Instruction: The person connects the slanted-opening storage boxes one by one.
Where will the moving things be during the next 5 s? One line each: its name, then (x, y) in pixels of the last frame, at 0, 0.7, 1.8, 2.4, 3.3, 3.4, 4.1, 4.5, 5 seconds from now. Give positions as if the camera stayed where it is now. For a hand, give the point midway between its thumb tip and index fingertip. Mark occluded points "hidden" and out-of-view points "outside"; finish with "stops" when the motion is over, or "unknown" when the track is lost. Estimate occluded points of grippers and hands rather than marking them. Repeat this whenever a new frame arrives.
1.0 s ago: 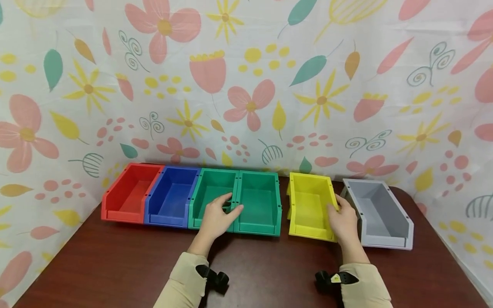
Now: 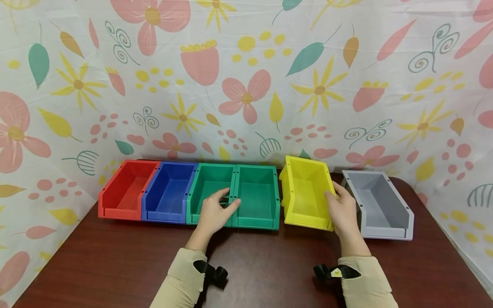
right hand: (339, 184) (339, 183) (338, 180) (333, 179) (293, 172) (292, 171) (289, 174) stops

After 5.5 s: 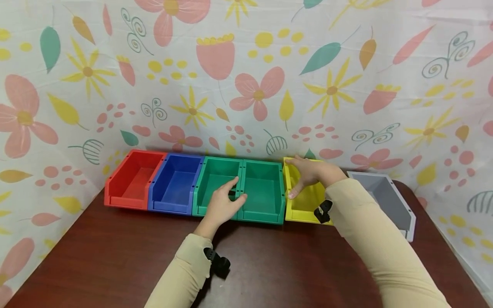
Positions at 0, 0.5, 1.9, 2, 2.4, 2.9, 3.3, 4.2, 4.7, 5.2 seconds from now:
yellow storage bin: (308, 192) (308, 194) (307, 197) (306, 197) (289, 196) stops
gray storage bin: (383, 204) (383, 204) (383, 204) (383, 204) (383, 204) (383, 204) (383, 204) (357, 206) (346, 200) (341, 197)
left hand: (251, 185) (250, 185) (253, 182) (252, 182) (243, 182) (242, 175) (275, 176) (279, 180) stops
right hand: (293, 177) (293, 178) (295, 182) (297, 183) (322, 180) (373, 188) (393, 191) (383, 190) (372, 184) (368, 181)

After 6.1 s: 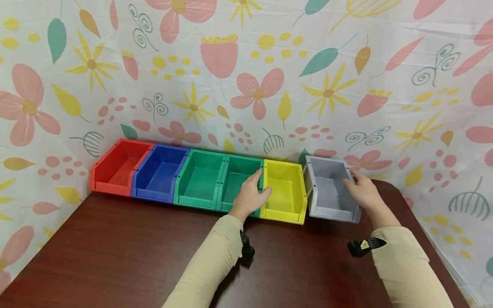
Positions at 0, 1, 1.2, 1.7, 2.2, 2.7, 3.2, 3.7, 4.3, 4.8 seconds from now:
right hand: (357, 172) (331, 170) (328, 171) (322, 172) (324, 177) (317, 174) stops

